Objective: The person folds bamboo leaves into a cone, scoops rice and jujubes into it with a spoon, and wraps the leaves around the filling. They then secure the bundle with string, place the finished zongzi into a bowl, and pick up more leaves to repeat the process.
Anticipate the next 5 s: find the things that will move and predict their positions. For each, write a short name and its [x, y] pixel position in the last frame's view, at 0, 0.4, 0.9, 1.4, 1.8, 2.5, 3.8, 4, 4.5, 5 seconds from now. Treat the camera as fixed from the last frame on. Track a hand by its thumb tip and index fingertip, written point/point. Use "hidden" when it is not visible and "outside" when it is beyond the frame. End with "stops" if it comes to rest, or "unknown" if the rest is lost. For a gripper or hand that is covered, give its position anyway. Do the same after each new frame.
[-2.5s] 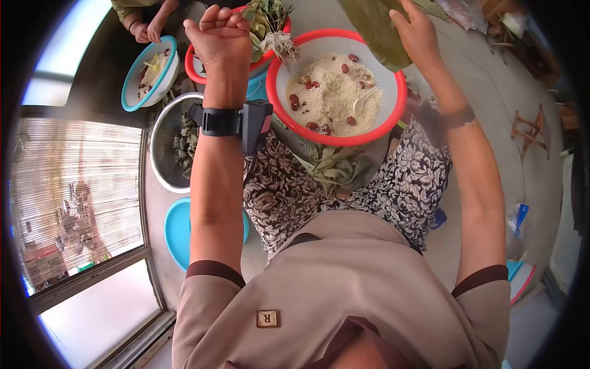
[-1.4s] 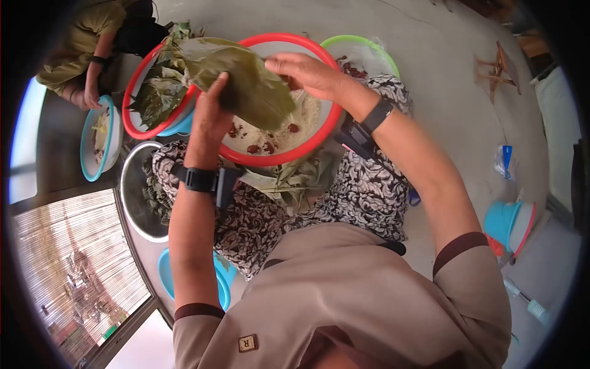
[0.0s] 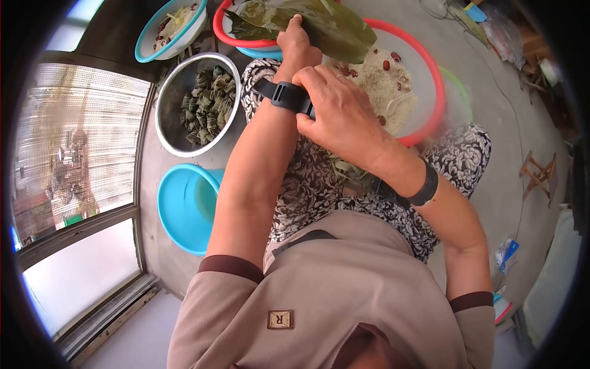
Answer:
broad olive-green bamboo leaf: [327, 28] [336, 27] [408, 51] [435, 52] [430, 56] [431, 49] [442, 50] [445, 56] [435, 49] [433, 56]
left hand: [299, 15]/[311, 14] [313, 15]/[327, 16] [390, 43]/[380, 32] [451, 163]/[444, 147] [451, 167]/[450, 154] [447, 161]/[449, 160] [450, 153]/[450, 151] [446, 153]/[447, 156] [433, 132]/[429, 133] [368, 31]/[370, 31]
right hand: [307, 109]/[303, 87] [319, 100]/[322, 64] [427, 46]/[414, 41] [470, 43]/[456, 26] [469, 38]/[459, 23] [466, 39]/[452, 26] [475, 39]/[465, 28] [467, 38]/[460, 37] [456, 42]/[449, 30] [440, 53]/[441, 49]

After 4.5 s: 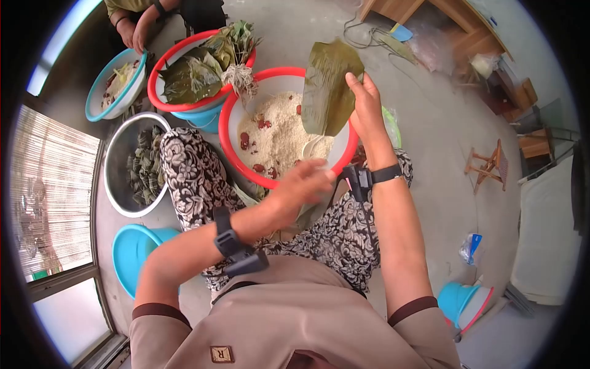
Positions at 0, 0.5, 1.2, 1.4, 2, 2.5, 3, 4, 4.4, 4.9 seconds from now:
broad olive-green bamboo leaf: [329, 88] [333, 94] [351, 98] [332, 93] [271, 99] [269, 100] [271, 100] [272, 97] [281, 101] [289, 110]
left hand: [329, 170]/[330, 170] [266, 86]/[271, 85] [260, 82]/[268, 82] [262, 80]/[271, 84] [256, 80]/[259, 75] [254, 78]/[256, 74] [253, 79]/[256, 75] [258, 77]/[260, 74] [270, 86]/[276, 82] [275, 90]/[279, 89]
right hand: [350, 74]/[344, 64] [339, 89]/[340, 84] [351, 77]/[353, 69] [331, 79]/[328, 74] [338, 72]/[337, 76] [364, 84]/[366, 87] [327, 81]/[324, 96] [343, 78]/[327, 86] [309, 102]/[299, 102] [316, 103]/[309, 103]

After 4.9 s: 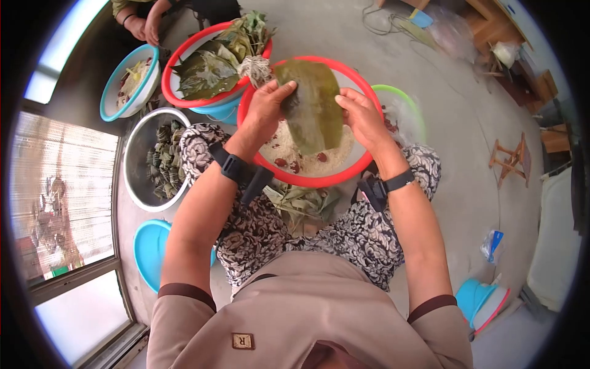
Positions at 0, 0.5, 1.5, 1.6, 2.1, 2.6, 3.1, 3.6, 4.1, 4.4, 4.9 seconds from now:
broad olive-green bamboo leaf: [311, 104] [325, 104] [325, 109] [326, 109] [325, 108] [326, 108] [325, 108] [323, 108] [325, 107] [324, 106] [299, 82]
long dark green bamboo leaf: hidden [200, 78] [212, 73] [215, 76] [209, 74] [216, 85] [205, 76] [195, 80] [197, 80] [195, 80] [188, 77]
left hand: [295, 83]/[299, 82] [263, 91]/[265, 91] [229, 91]/[220, 96] [228, 94]/[217, 93] [221, 91]/[217, 95] [200, 94]/[207, 85] [184, 86]/[184, 72] [190, 99]/[174, 96] [187, 102]/[187, 100] [187, 100]/[188, 97] [169, 89]/[170, 82]
right hand: [340, 97]/[332, 96] [348, 97]/[342, 95] [344, 100]/[339, 95] [343, 99]/[339, 94] [344, 98]/[340, 97] [343, 100]/[339, 95] [342, 101]/[337, 98] [343, 101]/[339, 100] [343, 101]/[341, 102] [343, 101]/[342, 104] [319, 68]/[313, 69]

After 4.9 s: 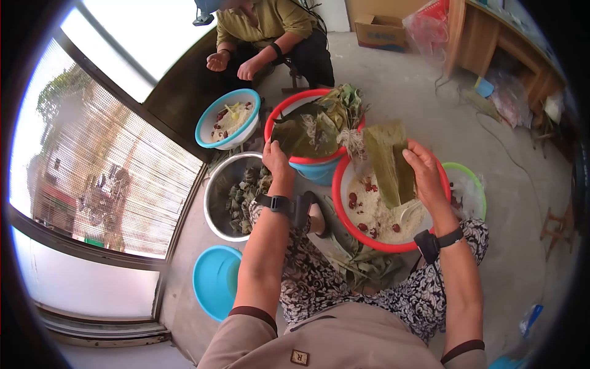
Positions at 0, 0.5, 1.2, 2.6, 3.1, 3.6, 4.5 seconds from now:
long dark green bamboo leaf: [295, 136] [308, 134] [405, 181] [395, 208] [396, 221] [397, 221] [393, 226]
left hand: [276, 141]/[277, 135] [284, 133]/[286, 124] [399, 199]/[400, 192] [385, 179]/[390, 174] [384, 184]/[392, 181] [391, 188]/[391, 187] [397, 196]/[395, 186]
right hand: [405, 152]/[400, 152] [382, 147]/[377, 147] [413, 176]/[404, 175] [402, 183]/[396, 183] [408, 180]/[400, 182] [406, 183]/[402, 183] [404, 188]/[407, 185]

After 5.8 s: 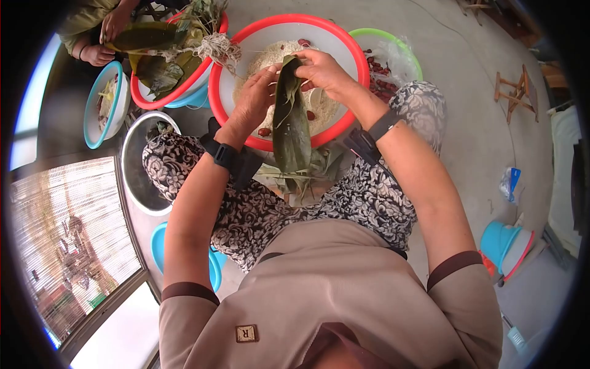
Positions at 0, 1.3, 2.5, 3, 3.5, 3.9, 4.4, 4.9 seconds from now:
long dark green bamboo leaf: [291, 115] [256, 118] [249, 120] [258, 116] [287, 112] [293, 113] [278, 116] [255, 119]
white plastic spoon: hidden [316, 91] [302, 97] [290, 73] [276, 63] [270, 65] [304, 70] [300, 95]
left hand: [273, 67]/[285, 67] [236, 72]/[247, 72] [225, 77]/[238, 76] [225, 73]/[249, 74] [250, 68]/[279, 68] [260, 63]/[282, 61] [245, 66]/[262, 66] [225, 74]/[240, 72]
right hand: [294, 70]/[288, 62] [327, 78]/[320, 79] [309, 92]/[306, 95] [311, 70]/[308, 73] [300, 57]/[295, 63] [289, 69]/[283, 64] [316, 63]/[318, 63] [307, 87]/[303, 91]

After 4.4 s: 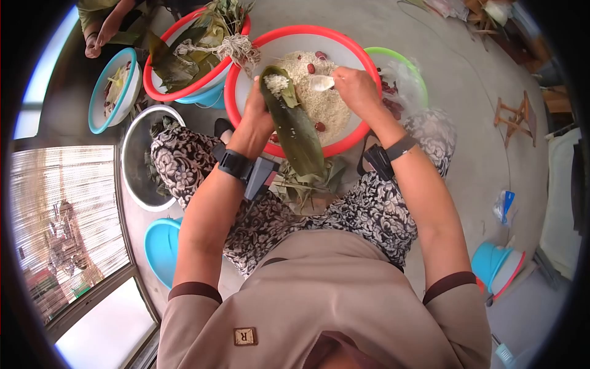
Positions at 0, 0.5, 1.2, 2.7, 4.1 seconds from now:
long dark green bamboo leaf: [294, 125] [271, 125] [295, 124] [278, 124] [302, 130]
white plastic spoon: [324, 83] [315, 106] [284, 70] [323, 119] [291, 80]
red jujube: [320, 126] [320, 126] [320, 126] [312, 127] [278, 86]
left hand: [267, 71]/[284, 74] [245, 76]/[261, 76] [271, 73]/[290, 73] [250, 76]/[266, 74] [265, 79]/[293, 79]
right hand: [336, 77]/[337, 78] [322, 99]/[318, 102] [308, 75]/[304, 68] [330, 110]/[328, 113] [312, 77]/[311, 72]

